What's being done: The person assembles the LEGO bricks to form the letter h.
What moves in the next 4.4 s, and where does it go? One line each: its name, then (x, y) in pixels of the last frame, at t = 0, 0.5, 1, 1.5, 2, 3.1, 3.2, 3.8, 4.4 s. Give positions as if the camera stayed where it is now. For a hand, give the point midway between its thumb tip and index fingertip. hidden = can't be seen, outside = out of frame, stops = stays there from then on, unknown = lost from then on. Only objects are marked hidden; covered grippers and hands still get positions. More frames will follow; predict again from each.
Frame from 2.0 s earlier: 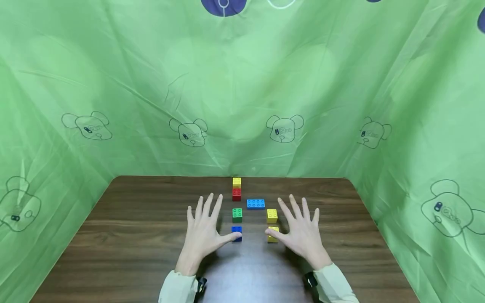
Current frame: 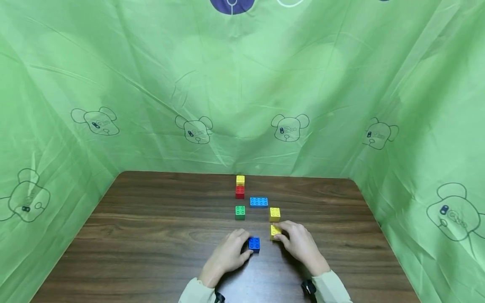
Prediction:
yellow square brick: (275, 231) (275, 232) (272, 231) (262, 224) (256, 227) (254, 240) stops
right hand: (274, 233) (273, 233) (271, 232) (262, 226) (254, 230) (250, 241) stops

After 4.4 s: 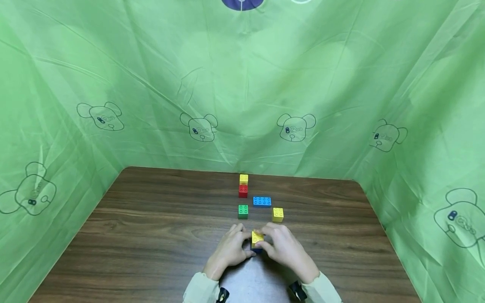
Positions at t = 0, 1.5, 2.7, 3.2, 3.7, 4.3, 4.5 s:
dark blue square brick: (257, 250) (257, 251) hidden hidden hidden (201, 218) (200, 220)
yellow square brick: (257, 239) (257, 240) (258, 241) (257, 246) (227, 223) (198, 207) (196, 209)
left hand: (253, 250) (253, 249) (256, 247) (255, 253) (224, 231) (194, 212) (193, 214)
right hand: (255, 242) (254, 243) (255, 244) (252, 248) (269, 218) (279, 210) (277, 212)

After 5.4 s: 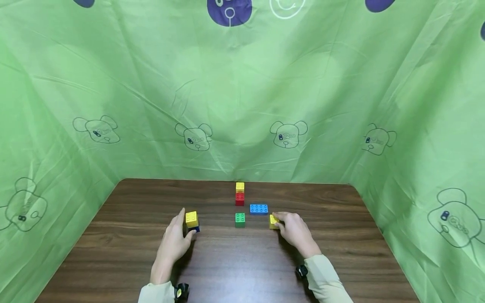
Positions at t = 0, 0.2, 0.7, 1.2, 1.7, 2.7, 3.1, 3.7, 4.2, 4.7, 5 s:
green square brick: (239, 220) (239, 220) (239, 220) (239, 220) (239, 220) (241, 222) (247, 229) (264, 248) stops
left hand: (185, 221) (187, 216) (218, 206) (238, 216) (238, 221) (238, 224) (246, 231) (262, 251) (263, 254) stops

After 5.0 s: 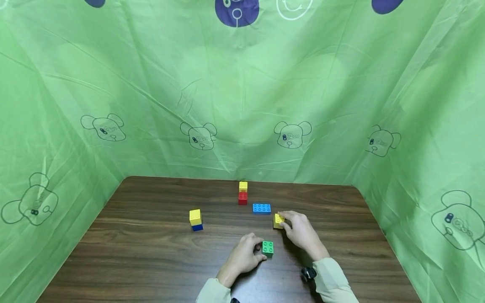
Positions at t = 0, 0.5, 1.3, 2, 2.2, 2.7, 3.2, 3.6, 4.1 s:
yellow square brick: (278, 221) (275, 225) (268, 242) stops
right hand: (279, 220) (276, 225) (267, 243) (267, 244) (267, 245) stops

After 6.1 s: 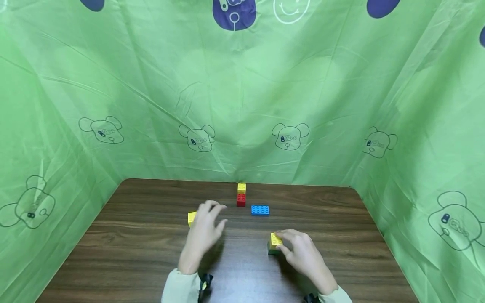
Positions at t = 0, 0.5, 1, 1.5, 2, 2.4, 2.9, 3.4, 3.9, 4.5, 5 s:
dark blue square brick: (195, 229) (195, 229) (198, 231) (201, 235) (214, 240) (232, 247) (249, 253) (252, 254) stops
yellow square brick: (191, 219) (191, 219) (195, 220) (199, 225) (212, 228) (232, 234) (249, 241) (252, 241) stops
left hand: (224, 216) (190, 218) (192, 222) (195, 227) (210, 230) (230, 237) (248, 244) (252, 246) (255, 247) (254, 250) (254, 252)
right hand: (276, 244) (280, 242) (281, 241) (281, 242) (283, 240) (280, 244) (277, 246) (275, 246) (275, 247) (286, 219) (264, 197)

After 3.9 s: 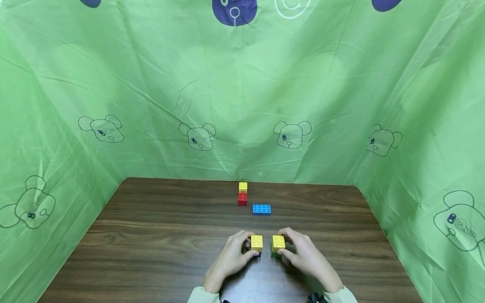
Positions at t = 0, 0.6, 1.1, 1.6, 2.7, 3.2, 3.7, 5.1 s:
light blue rectangular brick: (261, 209) (261, 209) (261, 209) (261, 209) (261, 210) (263, 208) (274, 205) (268, 236)
right hand: (277, 247) (288, 219) (266, 197) (261, 199) (260, 212) (262, 210) (274, 208) (268, 240)

